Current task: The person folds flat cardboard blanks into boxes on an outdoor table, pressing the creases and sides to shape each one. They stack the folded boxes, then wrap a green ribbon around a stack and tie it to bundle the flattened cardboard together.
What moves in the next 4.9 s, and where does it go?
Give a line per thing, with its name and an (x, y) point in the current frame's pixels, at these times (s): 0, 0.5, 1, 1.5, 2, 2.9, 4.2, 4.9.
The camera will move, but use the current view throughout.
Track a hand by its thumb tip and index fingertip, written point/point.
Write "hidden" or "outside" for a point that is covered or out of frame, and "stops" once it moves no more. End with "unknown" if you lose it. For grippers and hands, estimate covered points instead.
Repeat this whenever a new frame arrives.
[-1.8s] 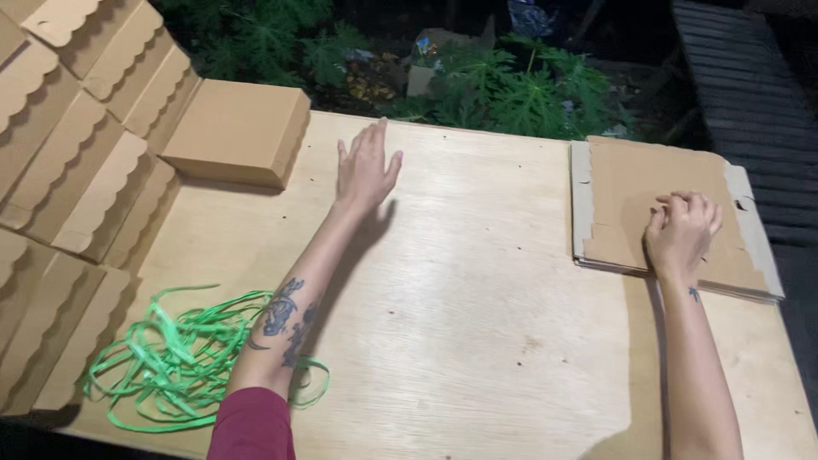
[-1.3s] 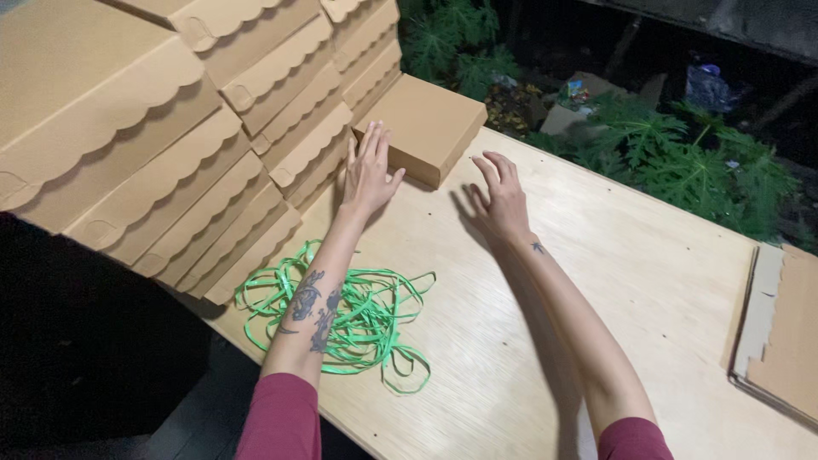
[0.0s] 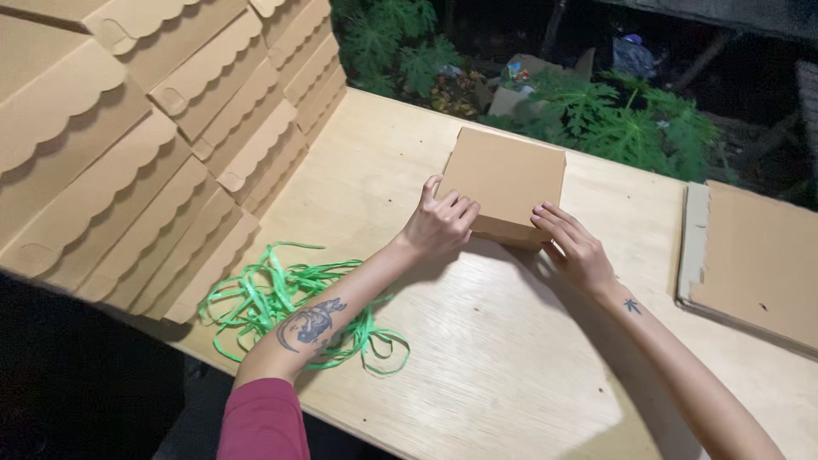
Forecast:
brown cardboard box with scalloped lid: (504, 183) (552, 278) (580, 305) (559, 277) (569, 277) (573, 284) (560, 284) (554, 284)
left hand: (465, 222)/(472, 207) (512, 332)/(519, 303) (555, 247)/(563, 204) (536, 148)/(542, 127) (543, 154)/(532, 143) (535, 142)/(533, 147) (708, 209)/(678, 201) (679, 187)/(662, 190)
right hand: (543, 242)/(534, 218) (605, 362)/(601, 329) (706, 287)/(717, 247) (680, 164)/(681, 162) (566, 149)/(568, 148) (554, 151)/(555, 152) (701, 199)/(701, 203) (695, 193)/(691, 197)

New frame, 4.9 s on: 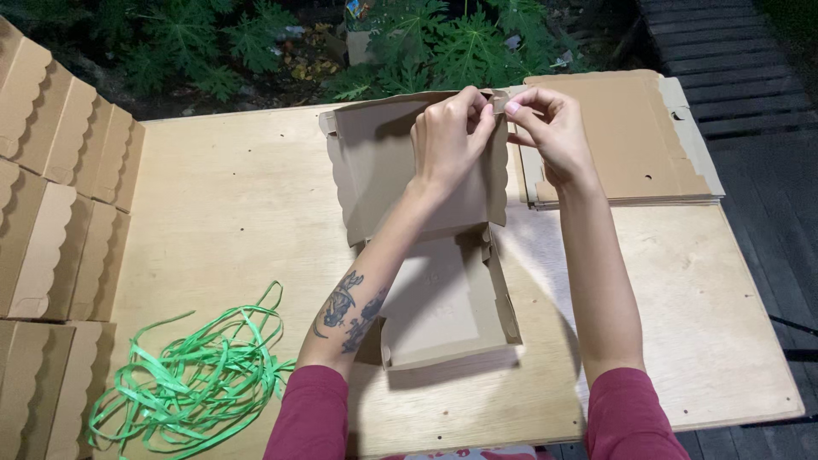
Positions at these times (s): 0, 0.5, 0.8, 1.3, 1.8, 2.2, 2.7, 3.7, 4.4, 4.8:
brown cardboard box with scalloped lid: (432, 235) (438, 236) (436, 234) (439, 235) (440, 249) (438, 251) (443, 247) (443, 247) (435, 248) (433, 248)
left hand: (491, 105)/(480, 113) (486, 104)/(478, 110) (428, 106)/(410, 87) (353, 98)/(355, 93) (357, 129)/(349, 127) (330, 163)/(314, 162) (371, 248)/(368, 253) (360, 252)/(359, 255) (447, 221)/(442, 222) (494, 237)/(478, 252)
right hand: (509, 103)/(508, 108) (524, 102)/(522, 107) (503, 120)/(515, 83) (490, 91)/(492, 78) (482, 134)/(493, 122) (432, 181)/(442, 182) (386, 251)/(392, 250) (394, 247)/(399, 248) (500, 212)/(504, 214) (499, 240)/(507, 245)

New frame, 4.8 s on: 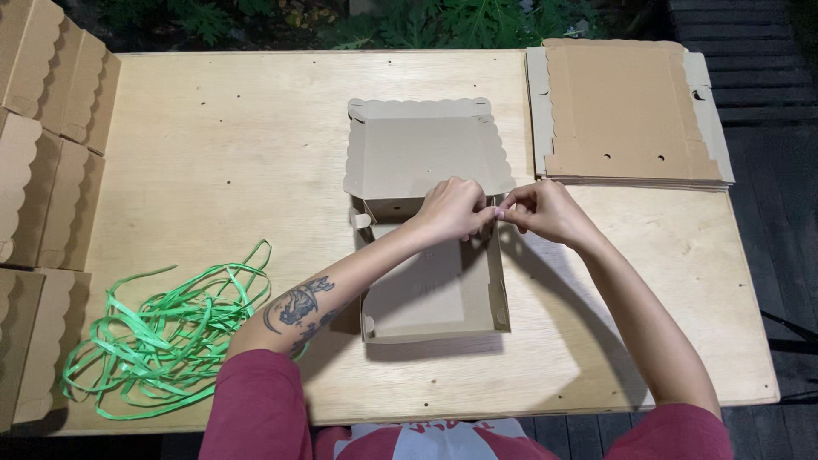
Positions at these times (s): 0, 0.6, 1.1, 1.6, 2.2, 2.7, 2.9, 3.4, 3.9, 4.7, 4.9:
brown cardboard box with scalloped lid: (429, 217) (429, 217) (425, 213) (430, 214) (429, 208) (429, 210) (432, 211) (431, 215) (435, 204) (431, 189) (430, 186)
left hand: (494, 210)/(476, 224) (483, 214)/(481, 217) (472, 209)/(470, 210) (394, 190)/(383, 182) (352, 173)/(359, 171) (401, 189)/(378, 138) (414, 151)/(379, 101) (423, 124)/(381, 72) (414, 101)/(378, 61) (375, 274)/(370, 291) (377, 278)/(375, 289)
right hand: (499, 213)/(506, 219) (504, 216)/(504, 223) (511, 219)/(511, 228) (480, 218)/(497, 199) (491, 185)/(495, 169) (462, 190)/(476, 145) (463, 192)/(476, 146) (448, 128)/(469, 89) (456, 98)/(487, 59) (409, 287)/(395, 274) (397, 302)/(383, 288)

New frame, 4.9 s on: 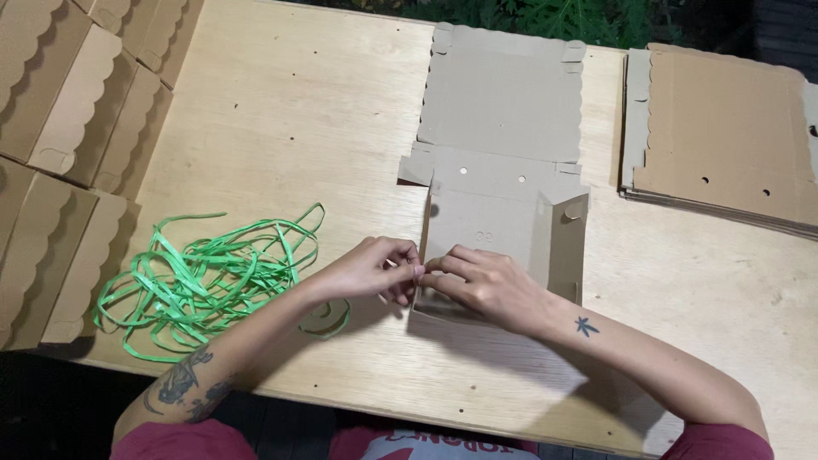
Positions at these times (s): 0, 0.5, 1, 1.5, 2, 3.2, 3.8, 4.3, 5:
brown cardboard box with scalloped lid: (495, 180) (496, 177) (497, 177) (495, 181) (481, 181) (484, 195) (486, 161) (484, 168) (486, 192)
left hand: (422, 266)/(415, 277) (405, 285)/(407, 289) (393, 280)/(394, 286) (447, 261)/(421, 267) (565, 309)/(523, 309) (464, 351)/(470, 288) (491, 280)/(479, 213) (498, 130)/(465, 85) (517, 100)/(488, 53)
right hand: (438, 295)/(426, 278) (431, 298)/(428, 281) (449, 296)/(440, 282) (511, 266)/(507, 248) (563, 319)/(564, 319) (537, 354)/(531, 297) (504, 285)/(519, 231) (502, 298)/(515, 240) (511, 127)/(526, 89)

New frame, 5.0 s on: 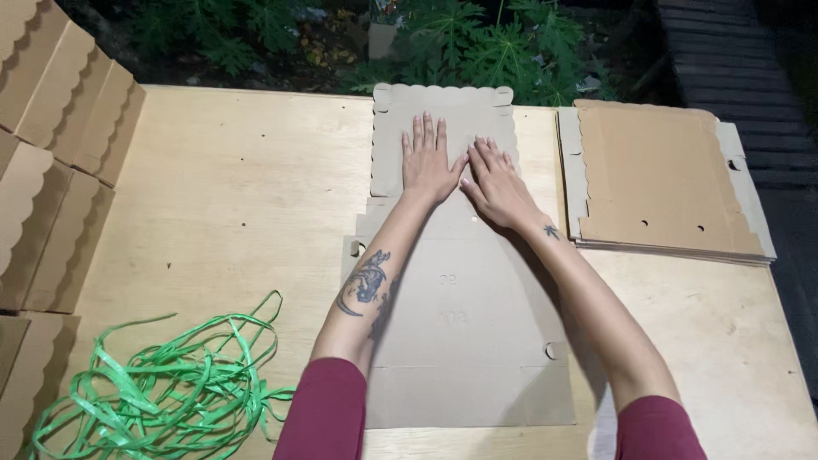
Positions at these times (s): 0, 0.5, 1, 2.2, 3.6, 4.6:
brown cardboard box with scalloped lid: (450, 243) (448, 246) (450, 256) (457, 169) (457, 266) (449, 260)
left hand: (466, 153)/(434, 113) (441, 145)/(397, 113) (445, 140)/(413, 96) (377, 97)/(379, 91) (459, 239)/(422, 183) (445, 220)/(419, 177)
right hand: (464, 181)/(473, 144) (481, 167)/(514, 137) (460, 137)/(479, 101) (562, 102)/(569, 88) (475, 236)/(497, 191) (452, 220)/(473, 182)

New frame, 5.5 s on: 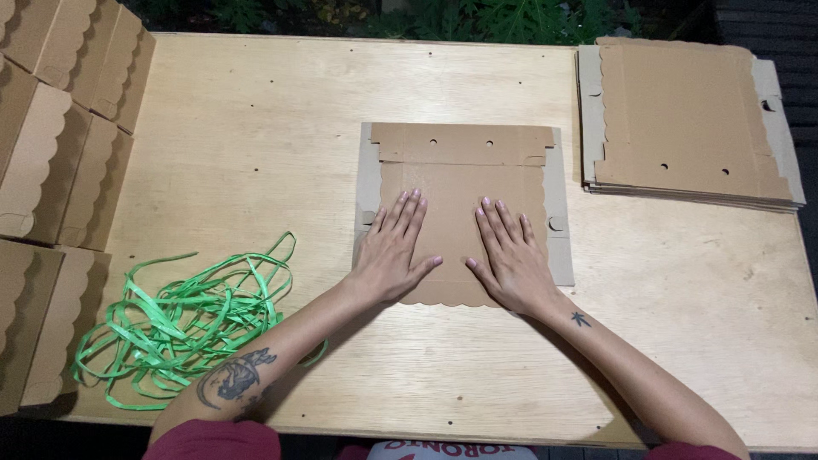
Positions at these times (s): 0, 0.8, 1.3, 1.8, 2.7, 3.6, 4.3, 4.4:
brown cardboard box with scalloped lid: (463, 211) (467, 208) (466, 203) (461, 196) (445, 183) stops
left hand: (436, 257)/(419, 202) (433, 120)/(405, 83) (437, 128)/(410, 89) (447, 161)/(451, 127) (478, 270)/(461, 275) (426, 89)/(392, 55) (417, 152)/(392, 107) (434, 189)/(420, 142)
right hand: (466, 260)/(480, 207) (472, 258)/(489, 206) (431, 164)/(453, 123) (489, 125)/(506, 94) (443, 129)/(441, 97) (461, 159)/(471, 123) (457, 174)/(485, 128) (441, 213)/(456, 167)

